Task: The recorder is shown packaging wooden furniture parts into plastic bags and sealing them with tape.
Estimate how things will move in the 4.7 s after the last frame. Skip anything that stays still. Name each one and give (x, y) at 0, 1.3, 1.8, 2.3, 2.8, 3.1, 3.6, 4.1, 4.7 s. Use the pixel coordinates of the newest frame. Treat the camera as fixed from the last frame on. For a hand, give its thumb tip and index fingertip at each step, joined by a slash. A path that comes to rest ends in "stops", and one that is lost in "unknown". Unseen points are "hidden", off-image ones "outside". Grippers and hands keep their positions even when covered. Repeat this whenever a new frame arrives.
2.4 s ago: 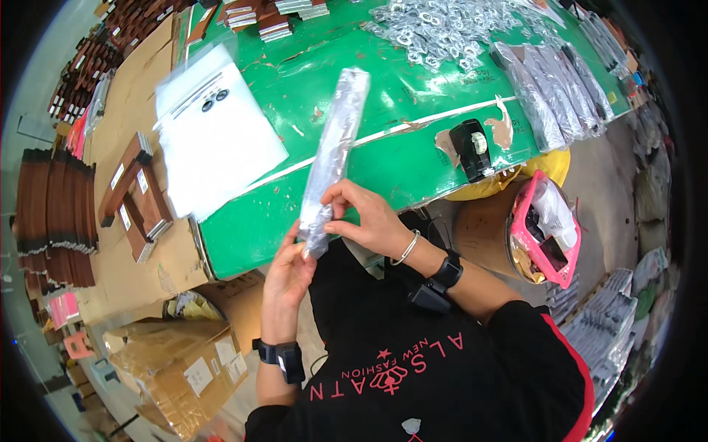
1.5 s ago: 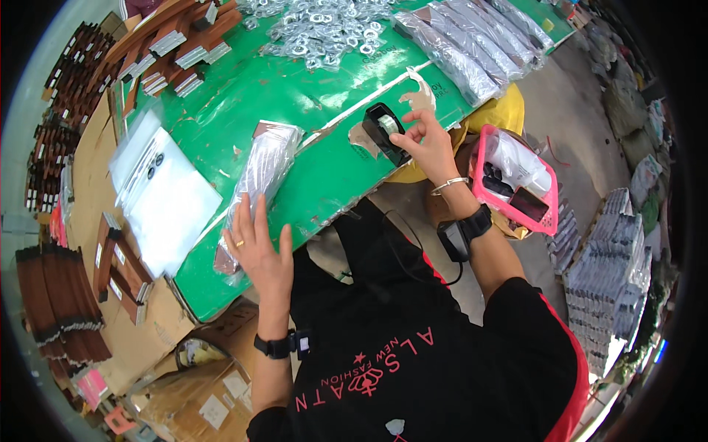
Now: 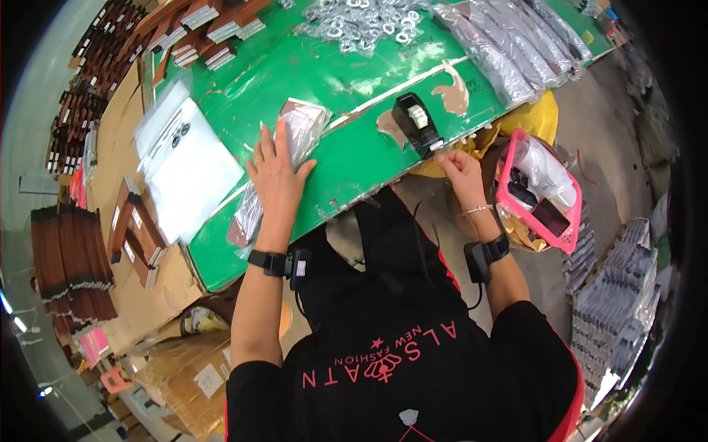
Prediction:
plastic-wrapped package of wooden parts: (279, 168) (274, 178) (276, 187) (281, 182) (286, 166) (281, 168) (260, 195) (349, 170) (474, 108)
strip of clear tape: (438, 150) (374, 190) (304, 140) (318, 147) (315, 136) hidden hidden hidden hidden
left hand: (309, 165)/(277, 123) (307, 162)/(273, 124) (319, 170)/(266, 132) (316, 162)/(298, 130) (302, 147)/(292, 125) (282, 153)/(284, 140) (254, 170)/(269, 153) (335, 144)/(352, 128) (460, 40)/(485, 63)
right hand: (434, 161)/(436, 169) (379, 190)/(389, 193) (304, 142)/(316, 143) (320, 149)/(327, 149) (316, 141)/(327, 134) (300, 149)/(314, 140) (307, 162)/(307, 135) (422, 194)/(428, 121) (515, 167)/(455, 158)

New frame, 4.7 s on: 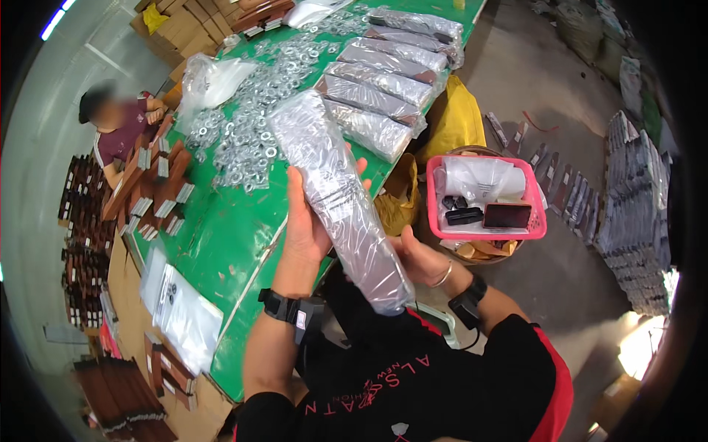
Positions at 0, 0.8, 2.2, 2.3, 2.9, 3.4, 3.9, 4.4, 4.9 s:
plastic-wrapped package of wooden parts: (342, 202) (419, 2) hidden hidden hidden hidden hidden hidden hidden
small translucent plastic sheet: hidden hidden hidden hidden outside outside outside (219, 349) (244, 326)
left hand: (290, 165)/(341, 148) (209, 248)/(205, 236) outside outside outside outside outside (219, 361)/(220, 342) (241, 334)/(234, 325)
right hand: (408, 225)/(358, 244) (457, 46)/(462, 15) (263, 309)/(255, 299) (256, 313)/(248, 303) (239, 353)/(236, 345) (231, 369)/(229, 366) (192, 414)/(171, 395) (231, 341)/(230, 333) (240, 292)/(249, 290)

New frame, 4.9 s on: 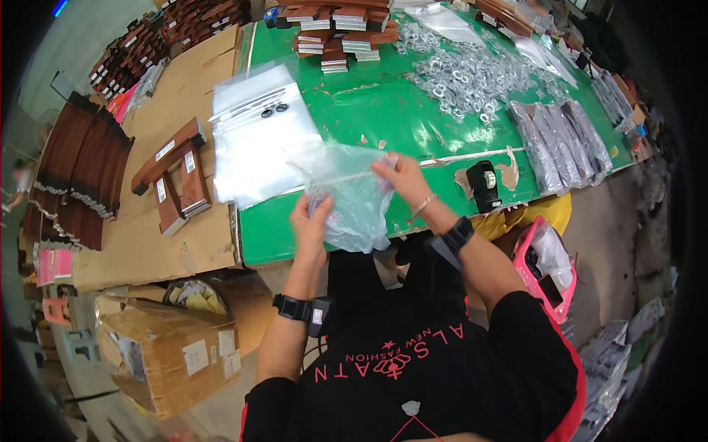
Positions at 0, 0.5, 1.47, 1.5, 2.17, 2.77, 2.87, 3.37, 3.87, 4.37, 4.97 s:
small translucent plastic sheet: (350, 197) (354, 187) (374, 175) (374, 175) (374, 175) (374, 175) (374, 175) (374, 175) (374, 175) (366, 173) (365, 198)
brown wooden part with white label: (166, 154) (166, 154) (166, 154) (166, 154) (170, 158) (172, 135) (232, 150) (338, 194) (327, 175) (358, 189) (354, 179)
brown wooden part: hidden hidden hidden hidden (176, 169) (173, 150) (229, 167) (334, 204) (326, 182) (357, 198) (353, 192)
left hand: (332, 201)/(325, 188) (328, 206)/(323, 178) (298, 184)/(272, 161) (275, 180)/(250, 161) (155, 160)/(164, 171) (155, 144)/(166, 139) (209, 156)/(219, 148) (328, 198)/(332, 191) (335, 187)/(332, 184) (368, 231)/(365, 213) (354, 250)/(355, 233)
right hand: (372, 166)/(373, 172) (363, 149)/(373, 147) (371, 215)/(360, 195) (371, 216)/(360, 196) (372, 221)/(362, 218) (361, 219)/(346, 215) (363, 220)/(343, 214) (370, 165)/(359, 155) (367, 202)/(352, 159) (393, 206)/(375, 170) (394, 195)/(373, 160)

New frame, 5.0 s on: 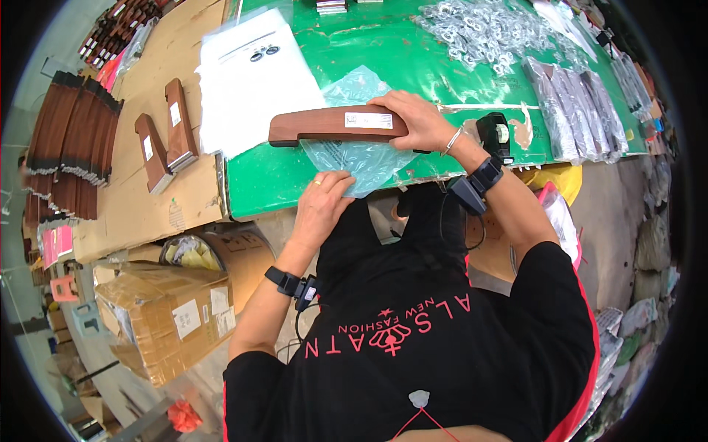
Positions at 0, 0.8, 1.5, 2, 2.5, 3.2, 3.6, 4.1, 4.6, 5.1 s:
small translucent plastic sheet: (361, 144) (365, 133) (358, 97) (368, 143) (370, 146) (369, 150) (370, 149) (367, 146) (367, 100) (368, 106)
brown wooden part with white label: (350, 123) (360, 89) (349, 129) (355, 111) (353, 120) (353, 124) (352, 117) (352, 118) (410, 78) (428, 79)
left hand: (349, 201)/(351, 182) (342, 114)/(338, 109) (266, 182)/(268, 174) (352, 161)/(354, 145) (346, 171)/(349, 141) (344, 168)/(347, 141) (342, 166)/(347, 139) (342, 164)/(345, 138) (348, 152)/(357, 105) (355, 102)/(339, 74)
right hand: (395, 142)/(371, 103) (410, 140)/(391, 90) (390, 151)/(373, 112) (392, 142)/(380, 93) (390, 142)/(374, 102) (392, 143)/(374, 106) (391, 127)/(366, 95) (385, 132)/(371, 103) (425, 119)/(426, 91) (440, 127)/(442, 97)

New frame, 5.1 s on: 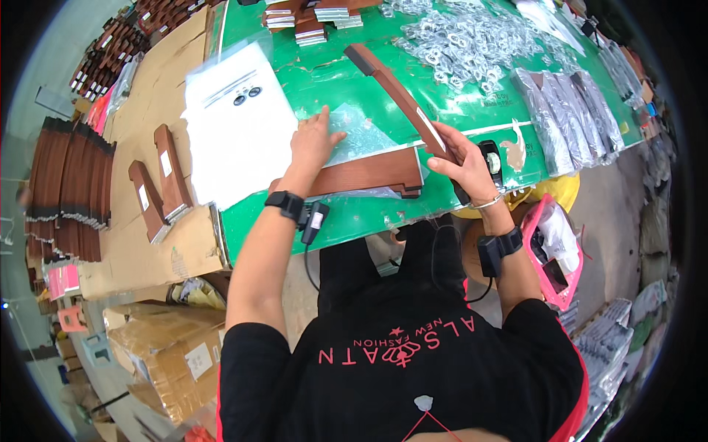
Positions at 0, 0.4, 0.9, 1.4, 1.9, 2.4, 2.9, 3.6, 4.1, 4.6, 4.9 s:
small translucent plastic sheet: (356, 141) (368, 170) (354, 200) (351, 199) (351, 199) (351, 199) (351, 199) (359, 181) (335, 178) (352, 163) (406, 142)
brown wooden part with white label: (414, 114) (410, 106) (341, 177) (341, 176) (342, 177) (342, 177) (342, 177) (348, 165) (350, 194) (356, 180) (435, 124)
brown wooden part: (351, 177) (351, 177) (351, 177) (351, 177) (351, 177) (351, 177) (351, 177) (350, 175) (347, 178) (354, 167) (411, 133)
large clear plastic bag with printed symbols: hidden hidden (247, 122) (247, 122) (246, 124) (203, 119) (245, 218) (342, 245) (368, 252) (139, 242) (212, 94)
left hand: (343, 137)/(325, 108) (342, 180)/(342, 174) (344, 222)/(348, 211) (250, 174)/(241, 163) (248, 155)/(247, 161) (247, 167)/(251, 175) (247, 253)/(244, 241) (371, 192)/(382, 212) (369, 200)/(381, 212) unknown
right hand: (429, 162)/(431, 127) (431, 156)/(431, 116) (376, 189)/(355, 148) (380, 192)/(361, 151) (363, 187)/(351, 150) (264, 178)/(265, 179) (280, 230)/(288, 220) (375, 170)/(382, 147) (393, 196)/(370, 165) (389, 185)/(371, 154) (456, 176)/(450, 126)

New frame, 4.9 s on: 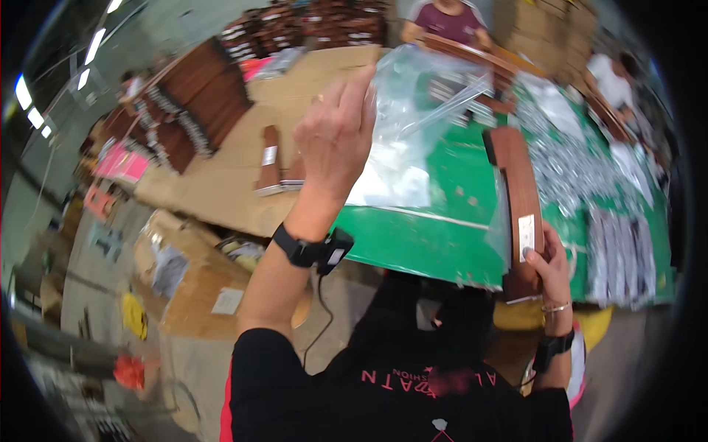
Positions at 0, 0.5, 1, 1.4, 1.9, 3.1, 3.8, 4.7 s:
small translucent plastic sheet: (500, 221) (476, 255) (445, 220) hidden hidden hidden hidden hidden
brown wooden part with white label: (523, 215) (467, 276) (463, 236) (427, 208) (423, 205) (423, 213) (423, 211) (417, 214)
brown wooden part: (506, 215) (477, 269) (452, 238) (416, 209) hidden (417, 220) (419, 221) (412, 223)
large clear plastic bag with printed symbols: (418, 116) (438, 183) (440, 199) (424, 172) (430, 215) (425, 239) (435, 244) (436, 249)
left hand: (368, 94)/(370, 73) (447, 183)/(442, 162) (460, 239)/(461, 214) (452, 246)/(459, 227) (457, 321)/(477, 273) (423, 286)/(438, 267) (427, 283)/(445, 269) (465, 261)/(484, 241)
right hand: (525, 256)/(532, 223) (480, 303)/(484, 272) (477, 245)/(460, 246) (438, 234)/(429, 223) (429, 225)/(434, 211) (450, 269)/(454, 241) (468, 253)/(482, 238) (486, 296)/(496, 287)

